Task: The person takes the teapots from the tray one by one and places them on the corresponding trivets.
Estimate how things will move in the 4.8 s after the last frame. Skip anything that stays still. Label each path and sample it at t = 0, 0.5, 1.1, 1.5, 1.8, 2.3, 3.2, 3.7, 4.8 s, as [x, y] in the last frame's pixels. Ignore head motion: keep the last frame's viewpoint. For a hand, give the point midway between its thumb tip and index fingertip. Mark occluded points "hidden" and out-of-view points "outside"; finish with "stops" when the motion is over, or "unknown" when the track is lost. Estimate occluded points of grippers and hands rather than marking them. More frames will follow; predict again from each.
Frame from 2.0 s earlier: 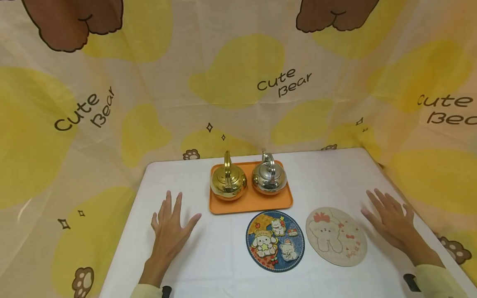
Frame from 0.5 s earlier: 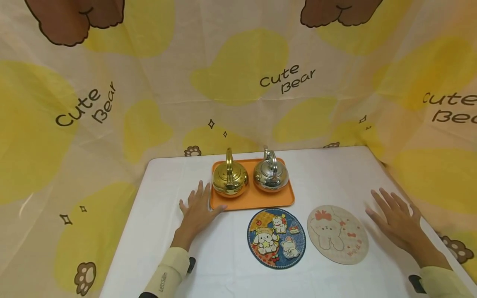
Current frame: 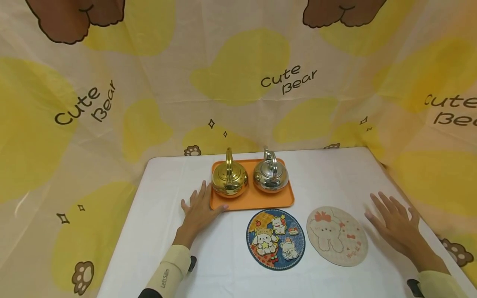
right hand: [368, 205] [367, 205] [364, 204] [357, 193] [344, 188] [327, 187] [299, 181] [284, 179] [257, 179]

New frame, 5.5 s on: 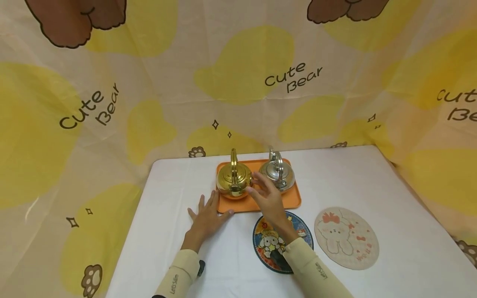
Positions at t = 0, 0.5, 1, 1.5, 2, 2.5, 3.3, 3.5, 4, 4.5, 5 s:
gold teapot: [235, 179] [235, 179] [235, 179] [235, 180] [234, 180] [235, 183] [234, 184] [234, 184] [236, 185] [236, 187] [239, 191]
right hand: [248, 180] [239, 178] [230, 174] [229, 171] [229, 172] [229, 174] [230, 175] [230, 174] [232, 176] [234, 179] [237, 184]

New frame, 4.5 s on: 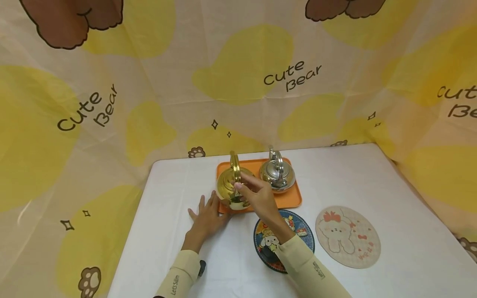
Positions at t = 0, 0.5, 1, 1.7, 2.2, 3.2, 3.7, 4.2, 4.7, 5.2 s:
gold teapot: [236, 187] [239, 191] [242, 194] [247, 201] [252, 206] [264, 212] [269, 215] [273, 219] [277, 224] [280, 230]
right hand: [233, 179] [237, 184] [242, 188] [248, 196] [253, 201] [268, 209] [274, 212] [278, 217] [282, 224] [285, 230]

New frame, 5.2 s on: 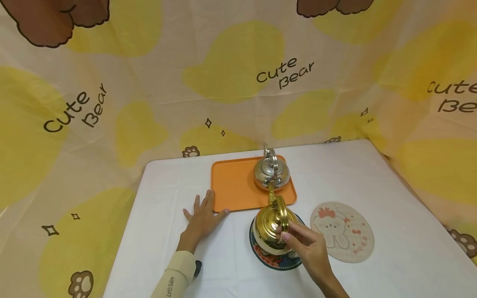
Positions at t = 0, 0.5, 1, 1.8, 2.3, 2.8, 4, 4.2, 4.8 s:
right hand: [280, 228] [284, 235] [286, 233] [300, 207] [298, 192] [292, 182] [281, 170] [281, 169] [275, 164]

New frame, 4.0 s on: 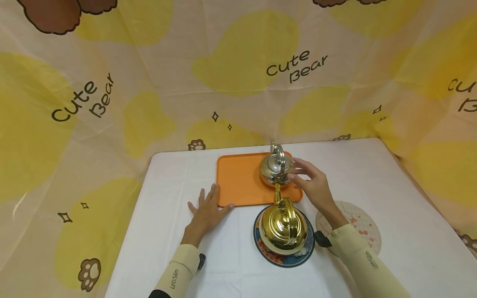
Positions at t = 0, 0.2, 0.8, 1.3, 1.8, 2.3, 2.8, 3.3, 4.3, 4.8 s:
silver teapot: [278, 169] [278, 169] [278, 169] [278, 168] [278, 168] [278, 168] [279, 169] [286, 165] [296, 167] [304, 170]
right hand: [288, 168] [288, 166] [283, 161] [278, 161] [276, 164] [276, 164] [276, 164] [282, 159] [297, 161] [309, 165]

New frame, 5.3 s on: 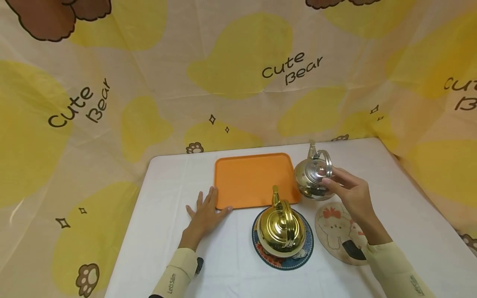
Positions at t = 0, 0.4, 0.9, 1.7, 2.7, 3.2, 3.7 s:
silver teapot: [315, 178] [325, 184] [332, 193] [345, 206] [349, 221] [349, 224] hidden
right hand: [322, 175] [336, 184] [345, 194] [359, 211] [365, 224] [364, 227] unknown

